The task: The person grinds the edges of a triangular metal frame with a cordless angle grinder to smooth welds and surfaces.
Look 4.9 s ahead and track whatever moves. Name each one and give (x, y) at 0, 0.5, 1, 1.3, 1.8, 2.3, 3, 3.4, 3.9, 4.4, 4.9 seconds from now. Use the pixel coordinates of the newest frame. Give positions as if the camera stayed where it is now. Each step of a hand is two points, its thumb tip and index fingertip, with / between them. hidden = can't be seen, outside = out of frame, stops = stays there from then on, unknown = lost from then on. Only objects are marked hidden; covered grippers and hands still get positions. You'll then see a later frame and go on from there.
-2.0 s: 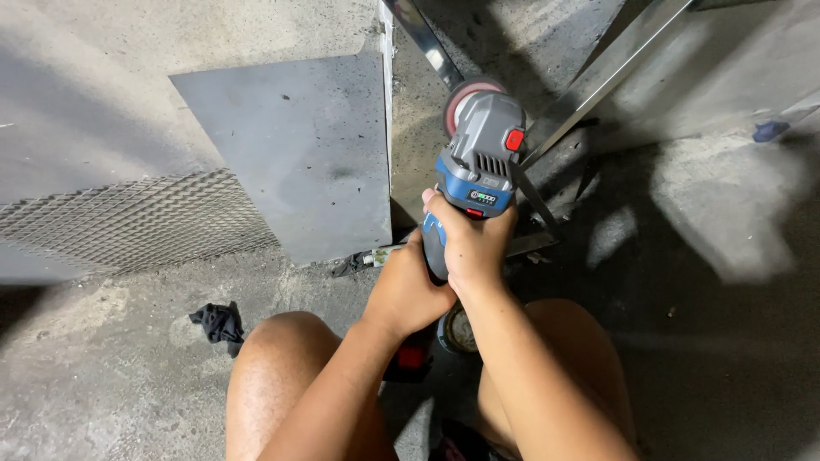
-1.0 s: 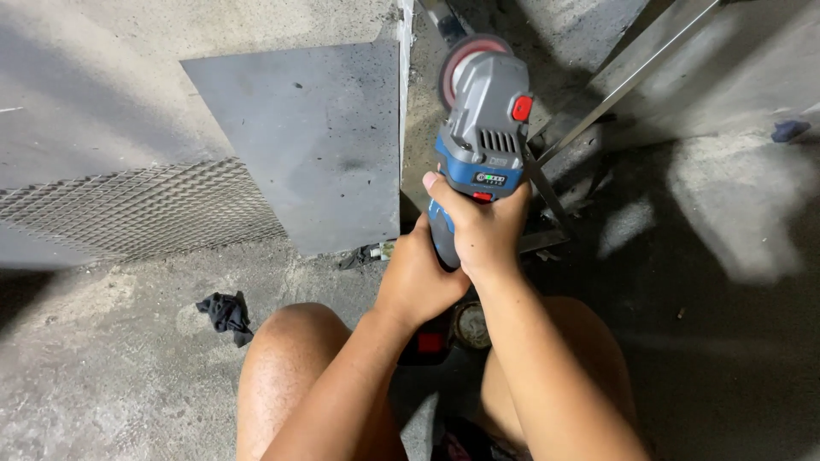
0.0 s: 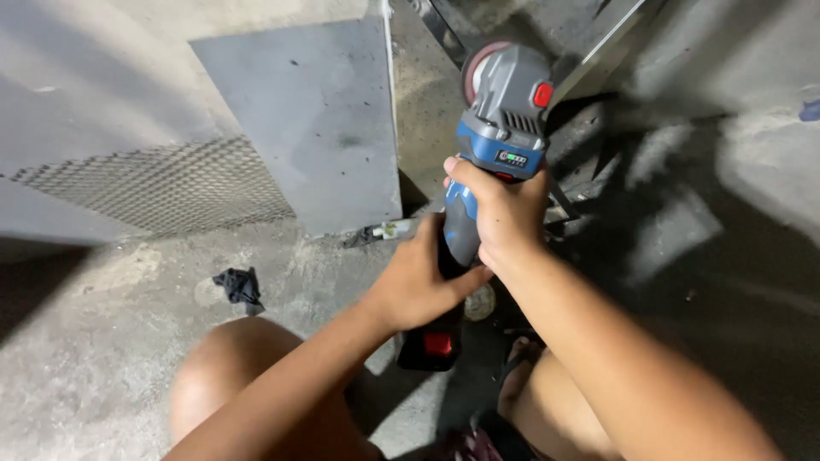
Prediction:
blue and gray cordless angle grinder: (482, 177) (697, 180) (625, 259) (600, 269) (556, 210) (485, 176) (440, 179) (437, 175) (433, 175) stops
right hand: (445, 158)/(470, 149) (703, 139)/(743, 111) (620, 247)/(667, 202) (592, 257)/(626, 218) (539, 185)/(561, 159) (463, 163)/(479, 145) (416, 159)/(438, 144) (411, 157)/(426, 141) (402, 150)/(424, 148) (397, 149)/(420, 146) (386, 144)/(413, 136)

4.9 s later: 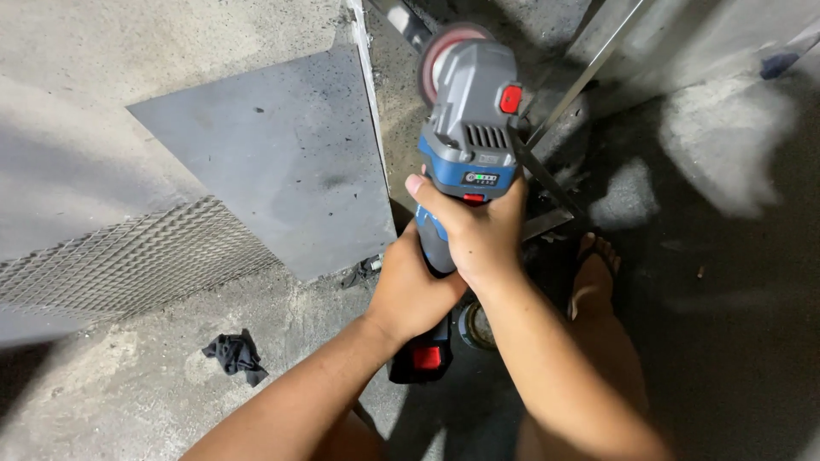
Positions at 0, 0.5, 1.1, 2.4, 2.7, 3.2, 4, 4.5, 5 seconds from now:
blue and gray cordless angle grinder: (454, 196) (457, 194) (456, 192) (448, 196) (433, 182) (426, 179) (443, 196) stops
left hand: (475, 261)/(450, 235) (476, 259)/(453, 234) (476, 259)/(449, 235) (472, 257)/(447, 236) (465, 241)/(442, 221) (451, 240)/(437, 224) (470, 257)/(445, 235) (468, 270)/(445, 246) (470, 264)/(443, 240)
right hand: (402, 173)/(431, 158) (412, 173)/(442, 153) (412, 172)/(439, 157) (409, 175)/(434, 161) (379, 170)/(412, 145) (374, 173)/(402, 128) (394, 179)/(419, 162) (407, 183)/(428, 176) (405, 181)/(426, 169)

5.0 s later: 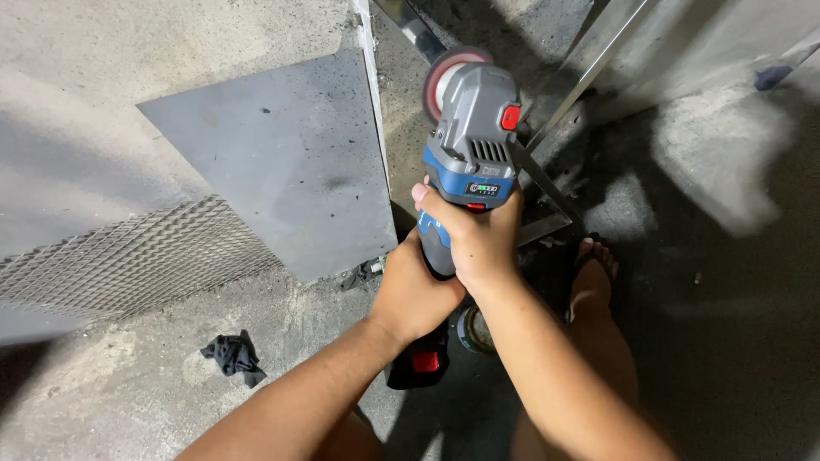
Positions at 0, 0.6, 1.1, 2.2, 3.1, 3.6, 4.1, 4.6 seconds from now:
right hand: (416, 185)/(437, 174) (416, 188)/(434, 180) (415, 190)/(434, 180) (419, 187)/(439, 177) (421, 179)/(447, 171) (430, 172)/(452, 168) (425, 172)/(449, 164) (418, 170)/(440, 162)

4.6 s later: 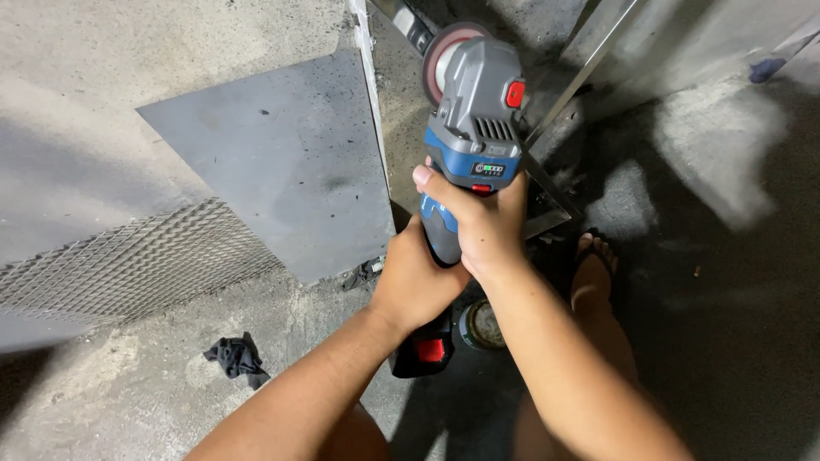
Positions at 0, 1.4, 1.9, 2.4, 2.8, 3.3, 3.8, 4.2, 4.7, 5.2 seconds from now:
blue and gray cordless angle grinder: (460, 188) (435, 162) (451, 173) (462, 191) (450, 167) (433, 147) (457, 156) (468, 173) (469, 180) (471, 188)
left hand: (475, 250)/(447, 229) (463, 224)/(434, 210) (469, 240)/(442, 223) (472, 262)/(448, 240) (461, 239)/(437, 225) (462, 240)/(429, 210) (469, 248)/(441, 224) (474, 255)/(449, 236) (481, 251)/(454, 232) (479, 261)/(450, 239)
right hand: (415, 166)/(437, 157) (383, 146)/(414, 120) (399, 159)/(425, 137) (426, 165)/(444, 163) (398, 143)/(426, 137) (391, 131)/(402, 110) (421, 132)/(435, 113) (424, 151)/(454, 135) (425, 155)/(447, 149) (425, 164)/(453, 150)

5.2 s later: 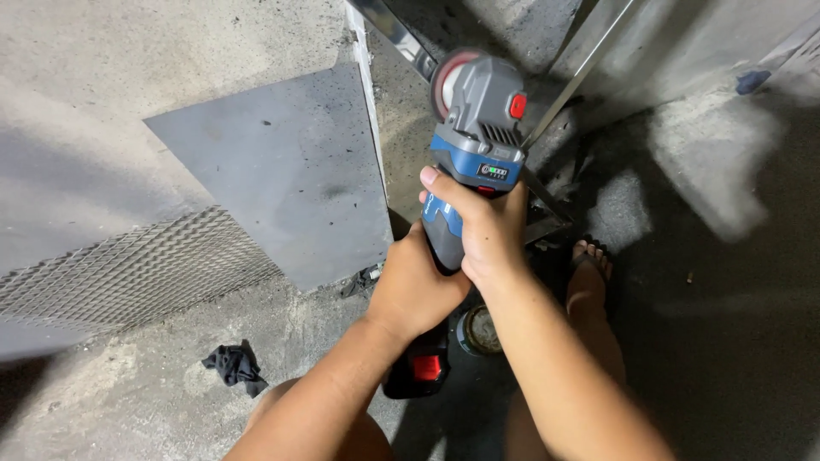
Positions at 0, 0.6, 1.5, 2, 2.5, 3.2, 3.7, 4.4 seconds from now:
blue and gray cordless angle grinder: (461, 192) (457, 198) (438, 177) (447, 171) (425, 159) (447, 191) (468, 202) (456, 209)
left hand: (470, 261)/(443, 242) (464, 266)/(435, 234) (459, 243)/(429, 229) (468, 243)/(437, 230) (456, 227)/(423, 216) (462, 257)/(434, 239) (477, 277)/(449, 248) (471, 271)/(448, 251)
right hand: (416, 169)/(443, 156) (411, 176)/(433, 161) (392, 161)/(412, 152) (400, 150)/(420, 141) (367, 141)/(392, 129) (393, 176)/(423, 153) (424, 181)/(454, 172) (416, 181)/(442, 176)

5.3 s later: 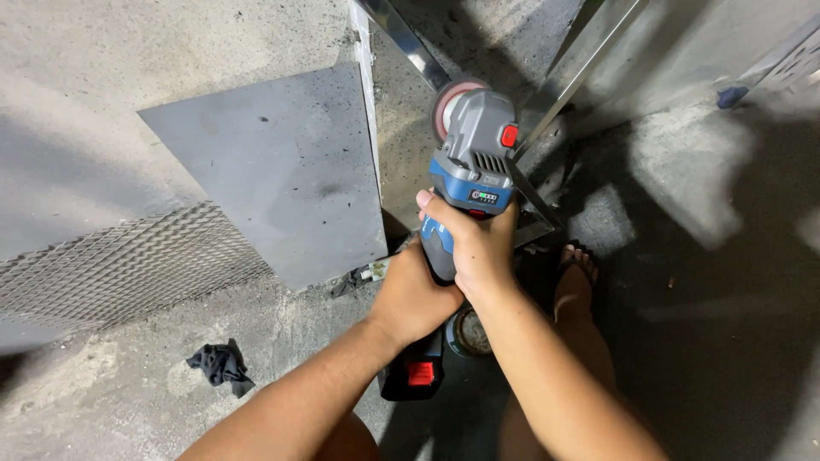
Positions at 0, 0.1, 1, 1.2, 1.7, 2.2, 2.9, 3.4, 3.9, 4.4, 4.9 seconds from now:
blue and gray cordless angle grinder: (456, 214) (455, 211) (456, 205) (452, 199) (429, 184) (441, 191) (450, 209) (442, 198) (428, 190) stops
left hand: (476, 273)/(446, 252) (475, 272)/(445, 254) (483, 265)/(452, 242) (480, 260)/(450, 240) (467, 239)/(440, 222) (471, 246)/(447, 229) (478, 270)/(450, 247) (478, 253)/(448, 238) (467, 239)/(438, 222) stops
right hand: (419, 190)/(440, 184) (418, 188)/(441, 184) (406, 196)/(432, 177) (405, 191)/(425, 172) (379, 178)/(398, 150) (394, 185)/(414, 157) (407, 198)/(427, 188) (394, 190)/(416, 172) (373, 183)/(412, 131) (378, 173)/(405, 131) (385, 176)/(408, 156)

